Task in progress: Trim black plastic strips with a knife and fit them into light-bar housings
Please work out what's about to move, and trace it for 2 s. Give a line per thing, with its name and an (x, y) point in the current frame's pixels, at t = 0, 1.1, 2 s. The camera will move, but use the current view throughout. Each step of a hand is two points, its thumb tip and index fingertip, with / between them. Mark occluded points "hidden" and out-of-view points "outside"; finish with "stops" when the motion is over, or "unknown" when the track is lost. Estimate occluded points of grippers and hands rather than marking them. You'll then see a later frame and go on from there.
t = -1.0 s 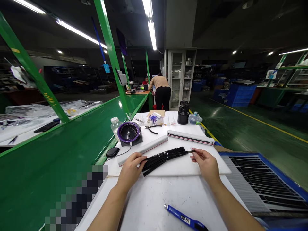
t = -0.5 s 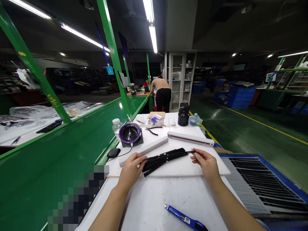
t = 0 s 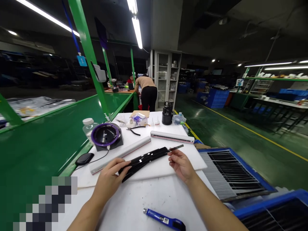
thin black plastic strip: (154, 157) (160, 160) (162, 161)
left hand: (130, 167)/(132, 163) (136, 169)/(138, 165) (140, 172)/(141, 170)
right hand: (173, 156)/(172, 150) (167, 162)/(166, 154) (167, 161)/(166, 158)

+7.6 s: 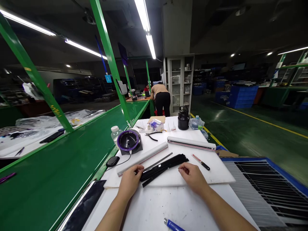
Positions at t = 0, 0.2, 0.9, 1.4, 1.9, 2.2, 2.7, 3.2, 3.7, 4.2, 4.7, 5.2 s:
thin black plastic strip: (155, 163) (156, 157) (167, 167) (176, 179) (181, 178) (179, 172) (181, 171) (171, 164) (171, 168) (158, 184) (157, 181) (157, 178)
left hand: (142, 169)/(143, 169) (142, 165)/(142, 166) (149, 174)/(151, 167) (137, 188)/(138, 180) (138, 189)/(140, 181) (144, 181)/(145, 174) (142, 181)/(146, 174) (151, 170)/(146, 183) (149, 170)/(144, 184) (156, 185)/(161, 172) (154, 183)/(162, 177) (154, 180)/(158, 176)
right hand: (180, 170)/(179, 173) (180, 167)/(178, 166) (194, 154)/(190, 155) (223, 165)/(217, 165) (223, 165)/(218, 164) (217, 160)/(214, 159) (221, 164)/(217, 162) (198, 152)/(199, 156) (197, 155)/(197, 158) (184, 167)/(185, 170) (184, 170)/(184, 170) (184, 171)/(184, 170)

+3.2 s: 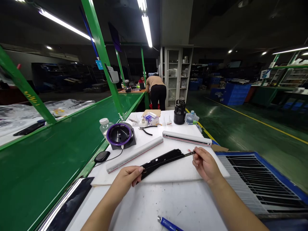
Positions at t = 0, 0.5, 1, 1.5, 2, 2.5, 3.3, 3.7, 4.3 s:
thin black plastic strip: (167, 161) (166, 165) (152, 182) (151, 179) (151, 176) stops
left hand: (144, 167)/(138, 182) (142, 167)/(136, 183) (150, 184)/(155, 169) (148, 182)/(156, 175) (147, 179)/(152, 174) (146, 178)/(154, 174) (146, 178)/(153, 177) (146, 177)/(153, 176) (145, 178)/(150, 182)
right hand: (196, 148)/(196, 152) (195, 151)/(194, 154) (181, 164)/(182, 166) (181, 167)/(180, 166) (181, 168)/(181, 167) stops

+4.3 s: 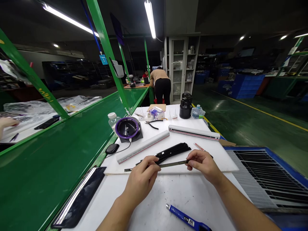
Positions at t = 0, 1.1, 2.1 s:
left hand: (153, 169)/(158, 172) (154, 168)/(159, 170) (155, 168)/(160, 163)

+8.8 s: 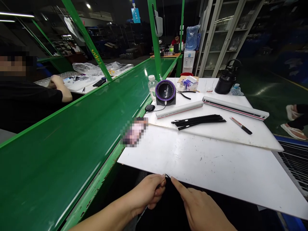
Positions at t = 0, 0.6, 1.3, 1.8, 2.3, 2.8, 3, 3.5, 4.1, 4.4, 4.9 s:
thin black plastic strip: (146, 208) (146, 208) (148, 207) (142, 215) (142, 215) (141, 214) (142, 213) (141, 212) (142, 212) (141, 212) (146, 206)
blue utility knife: (182, 195) (181, 196) (190, 192) (185, 191) (180, 190) (180, 191) (181, 190) (181, 192) (181, 192) (181, 193) (184, 191)
left hand: (166, 176)/(163, 186) (166, 177)/(163, 186) (166, 182)/(170, 195) (166, 184)/(164, 190) (166, 182)/(165, 189) (166, 180)/(164, 188) (166, 181)/(163, 188) (167, 179)/(163, 187) (167, 178)/(163, 188) (167, 179)/(163, 188) (166, 179)/(168, 190)
right hand: (190, 203)/(172, 179) (190, 203)/(172, 179) (202, 204)/(185, 181) unknown

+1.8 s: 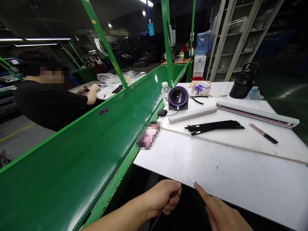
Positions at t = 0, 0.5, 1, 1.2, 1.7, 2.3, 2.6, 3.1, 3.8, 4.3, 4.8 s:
thin black plastic strip: (159, 216) (159, 216) (158, 215) (160, 213) (158, 212) (159, 212) (159, 212) (163, 206) (164, 207) (164, 209) (180, 160)
blue utility knife: (201, 198) (195, 196) (195, 197) (196, 197) (197, 198) (196, 199) (196, 199) (200, 197) (198, 197) (197, 198) (240, 140)
left hand: (181, 187)/(180, 194) (181, 186)/(180, 193) (181, 184)/(179, 192) (181, 184)/(178, 191) (182, 183)/(179, 191) (183, 182)/(179, 191) (182, 183)/(179, 191) (182, 182)/(184, 194) (184, 180)/(179, 190) (184, 181)/(179, 190) (188, 159)/(190, 149)

